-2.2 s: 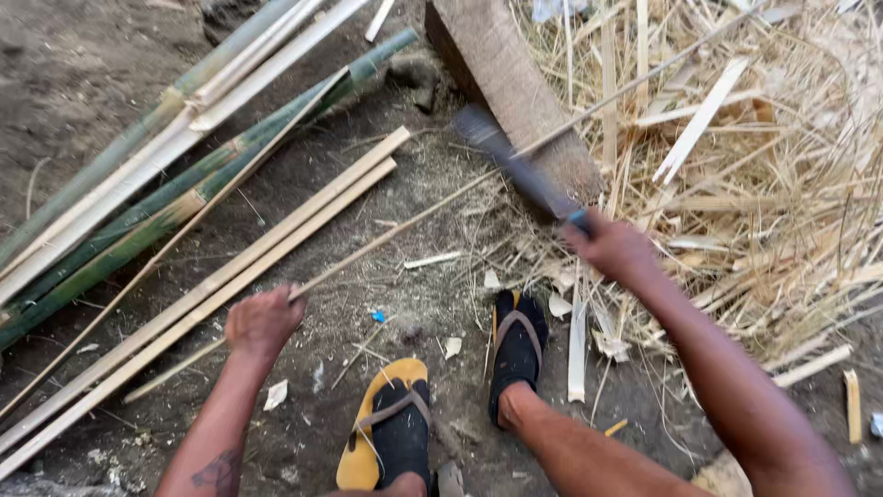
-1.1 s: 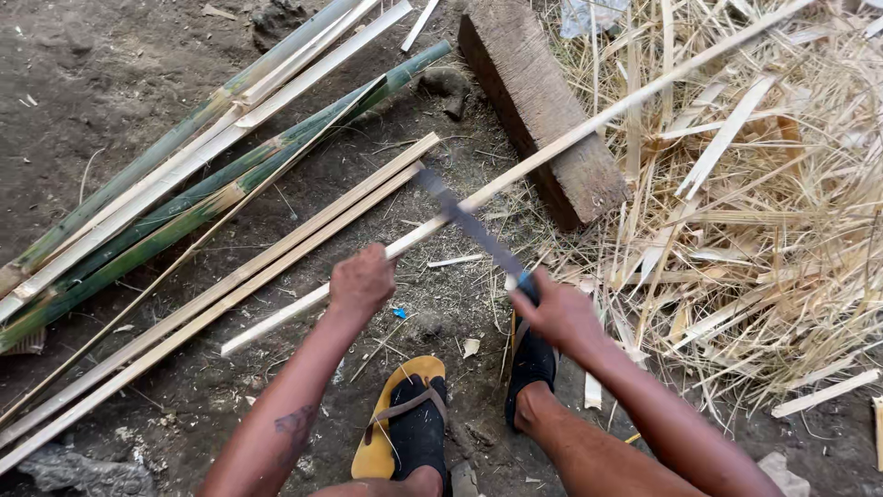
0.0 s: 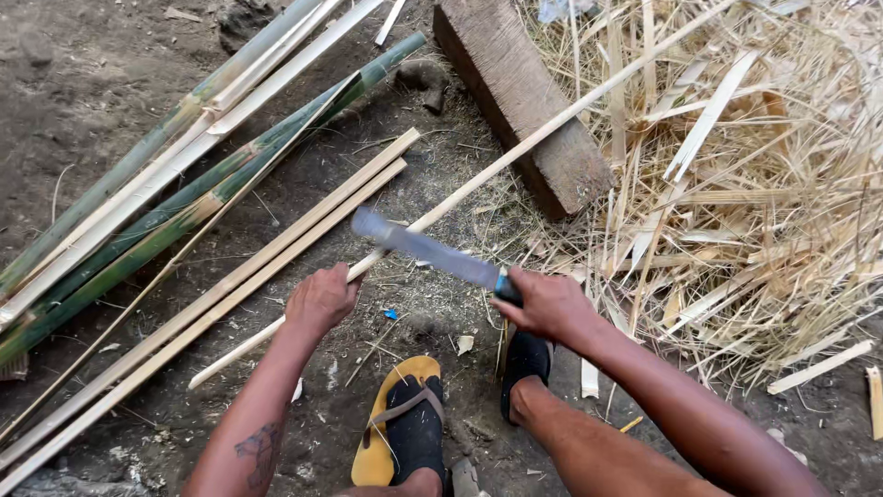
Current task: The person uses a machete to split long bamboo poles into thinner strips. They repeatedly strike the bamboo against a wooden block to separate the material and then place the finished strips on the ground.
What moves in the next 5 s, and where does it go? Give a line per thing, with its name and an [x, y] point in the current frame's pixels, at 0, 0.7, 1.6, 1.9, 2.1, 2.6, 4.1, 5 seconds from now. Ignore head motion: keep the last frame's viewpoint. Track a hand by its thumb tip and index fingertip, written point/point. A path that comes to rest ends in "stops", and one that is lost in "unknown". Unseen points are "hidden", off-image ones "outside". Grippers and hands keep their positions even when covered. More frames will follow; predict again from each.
machete with teal-banded handle: [439, 257] [438, 248] [437, 244] [435, 255] [441, 255] [436, 261] [575, 153] [476, 219]
long thin pale bamboo strip: [469, 188] [475, 184] [466, 182] [468, 186] [472, 187] [471, 189] [421, 221] [403, 218]
left hand: [354, 286]/[337, 288] [384, 270]/[371, 286] [371, 270]/[356, 289] [378, 270]/[374, 282] [380, 272]/[366, 279] [368, 277]/[353, 288] [342, 280]/[334, 284] [326, 275]/[313, 282]
right hand: [507, 294]/[523, 282] [490, 294]/[514, 283] [483, 302]/[508, 287] [482, 301]/[511, 286] [481, 308]/[506, 294] [503, 295]/[524, 279] [584, 208]/[603, 207] [527, 264]/[554, 256]

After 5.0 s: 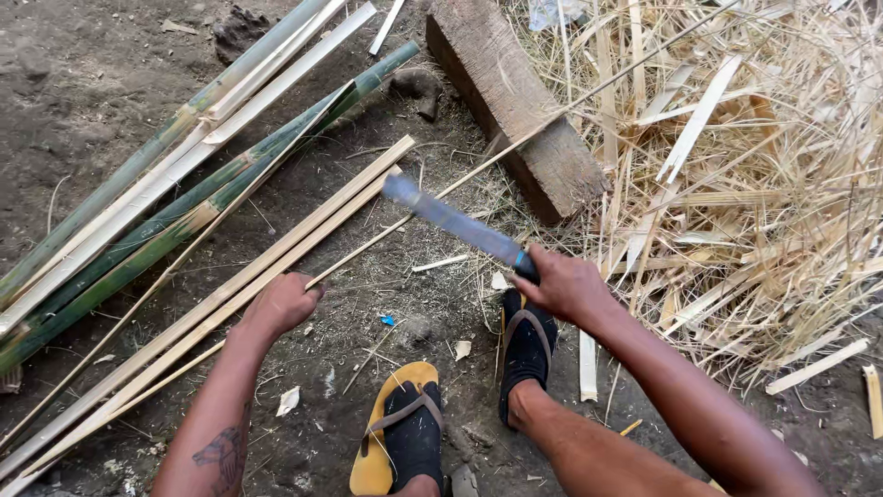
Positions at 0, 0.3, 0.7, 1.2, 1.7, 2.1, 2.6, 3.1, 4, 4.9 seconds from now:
machete with teal-banded handle: [466, 228] [606, 136] [516, 203] [513, 195] [546, 167] [676, 100] [509, 184] [446, 252] [451, 247] [525, 185]
long thin pale bamboo strip: [393, 228] [399, 228] [456, 199] [414, 230] [403, 230] [386, 232] [420, 231] [433, 226] [389, 244] [413, 228]
left hand: [317, 287]/[304, 294] [312, 300]/[297, 306] [442, 214]/[440, 211] [344, 279]/[334, 284] [330, 283]/[323, 288] [292, 310]/[288, 307] [393, 261]/[382, 268] [393, 264]/[380, 273] [340, 284]/[331, 299] [346, 282]/[336, 283]
right hand: [518, 271]/[544, 263] [614, 202]/[641, 207] [537, 267]/[557, 268] [543, 250]/[565, 246] [567, 235]/[580, 237] [664, 169]/[681, 180] [520, 257]/[547, 255] [501, 290]/[527, 280] [518, 284]/[534, 276] [556, 254]/[571, 250]

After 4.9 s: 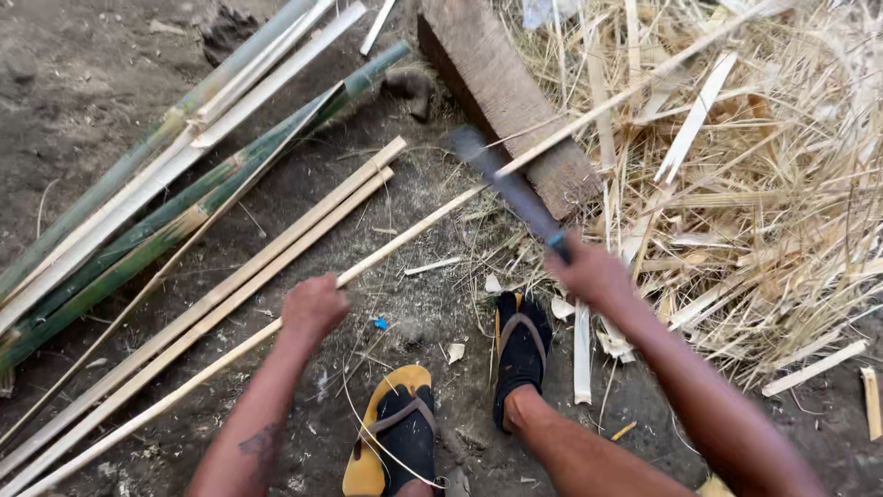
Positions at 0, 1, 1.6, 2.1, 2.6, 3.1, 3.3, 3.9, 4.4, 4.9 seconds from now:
machete with teal-banded handle: [516, 193] [486, 243] [486, 229] [471, 235] [548, 164] [519, 192] [488, 211] [454, 235] [560, 158] [495, 224]
long thin pale bamboo strip: [407, 236] [430, 246] [437, 249] [414, 248] [408, 245] [405, 257] [390, 248] [402, 256] [392, 247] [444, 225]
left hand: [340, 291]/[331, 292] [389, 276]/[383, 285] [393, 279]/[391, 286] [367, 290]/[351, 298] [354, 293]/[347, 302] [379, 283]/[370, 289] [342, 292]/[336, 296] [391, 277]/[384, 280] [332, 306]/[316, 308] [444, 234]/[431, 246]
right hand: [548, 261]/[564, 257] [523, 294]/[549, 292] [510, 300]/[536, 297] [515, 286]/[538, 276] [569, 231]/[586, 239] [538, 257]/[563, 261] [539, 272]/[559, 267] [496, 306]/[518, 298] [569, 226]/[596, 233] [527, 284]/[553, 283]

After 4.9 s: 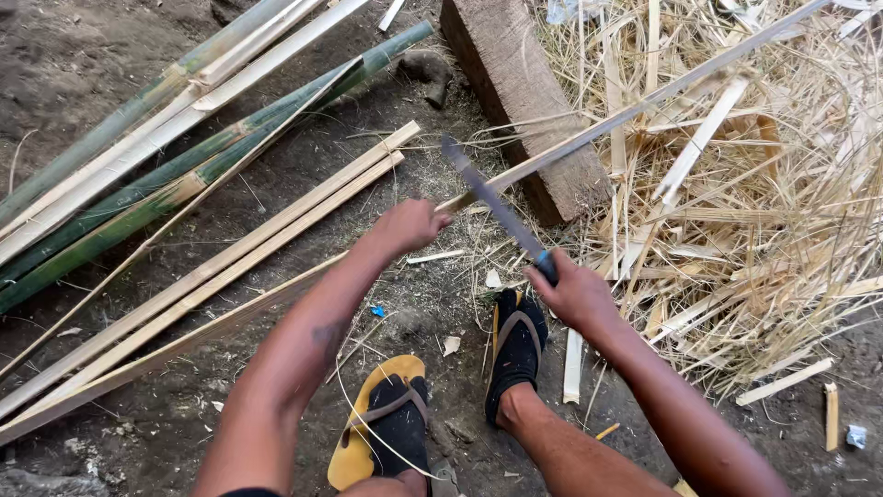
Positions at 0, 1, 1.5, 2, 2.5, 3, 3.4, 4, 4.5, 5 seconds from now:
machete with teal-banded handle: [502, 211] [593, 170] [623, 151] [652, 131] [472, 225] [527, 193] [648, 138] [482, 222] [510, 199] [625, 147]
long thin pale bamboo strip: [448, 208] [449, 219] [426, 237] [411, 230] [421, 230] [431, 233] [414, 229] [425, 231] [417, 228] [416, 226]
left hand: [448, 217]/[433, 228] [422, 230]/[416, 237] [375, 268]/[358, 285] [321, 278]/[306, 301] [416, 238]/[399, 247] [403, 252]/[384, 268] [353, 271]/[331, 287] [401, 248]/[388, 261] [361, 265]/[343, 281] [354, 272]/[326, 289]
right hand: [530, 275]/[555, 275] [589, 232]/[612, 239] [615, 210]/[634, 220] [645, 190]/[666, 204] [509, 289]/[537, 284] [535, 268]/[558, 276] [631, 209]/[646, 222] [515, 285]/[536, 288] [540, 261]/[561, 261] [636, 212]/[644, 220]

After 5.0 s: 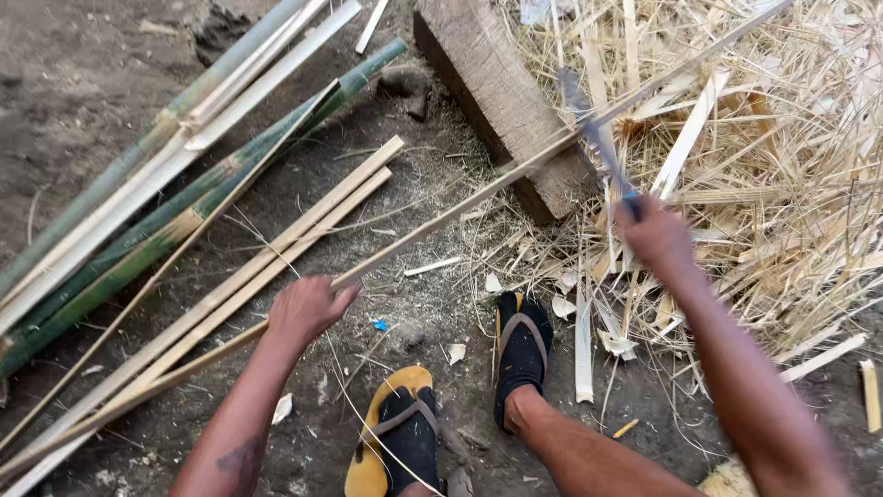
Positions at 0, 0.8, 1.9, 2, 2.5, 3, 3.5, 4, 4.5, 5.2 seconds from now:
machete with teal-banded handle: [602, 145] [485, 215] [438, 267] [485, 212] [577, 150] [446, 233] [580, 151] [600, 139] [573, 171] [606, 160]
long thin pale bamboo strip: [407, 239] [414, 233] [428, 236] [406, 241] [405, 224] [404, 233] [403, 232] [398, 231] [395, 242] [366, 260]
left hand: [349, 289]/[323, 307] [371, 266]/[362, 274] [382, 265]/[379, 279] [369, 271]/[364, 281] [305, 291]/[295, 292] [398, 248]/[385, 260] [357, 270]/[335, 285] [312, 287]/[297, 298] [282, 309]/[271, 313] [354, 271]/[340, 279]
right hand: [618, 207]/[628, 215] [512, 279]/[535, 280] [499, 299]/[525, 292] [524, 270]/[547, 267] [603, 219]/[614, 223] [495, 294]/[520, 291] [579, 218]/[602, 231] [601, 200]/[619, 212] [579, 233]/[610, 234] [604, 221]/[621, 229]

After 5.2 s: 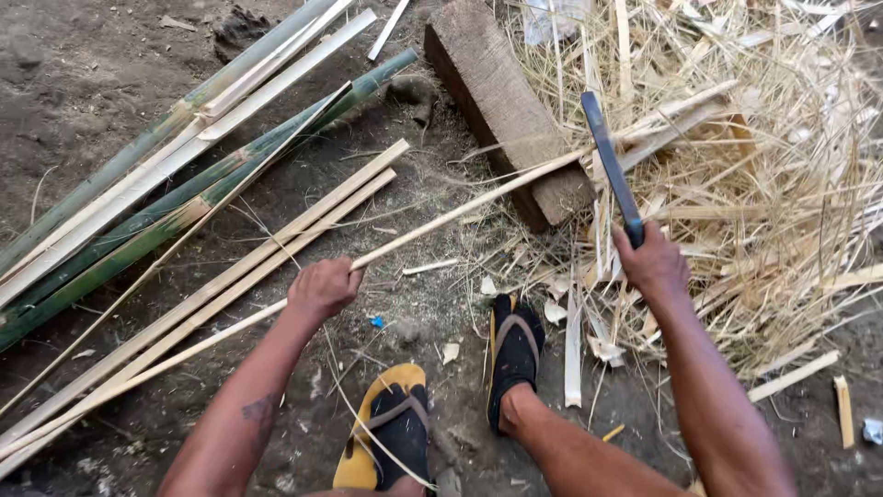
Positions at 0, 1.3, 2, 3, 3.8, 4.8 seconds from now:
machete with teal-banded handle: [611, 167] [635, 198] [563, 208] [560, 187] [726, 141] [625, 167]
long thin pale bamboo strip: [373, 255] [376, 266] [449, 217] [431, 239] [425, 247] [424, 244]
left hand: [360, 266]/[346, 274] [356, 302]/[337, 288] [446, 233]/[432, 225] [444, 240]/[432, 250] [395, 268]/[383, 271] [417, 257]/[401, 259]
right hand: [607, 226]/[623, 234] [637, 265]/[664, 261] [580, 281]/[617, 253] [563, 270]/[589, 274] [712, 200]/[721, 217] [625, 235]/[648, 248]

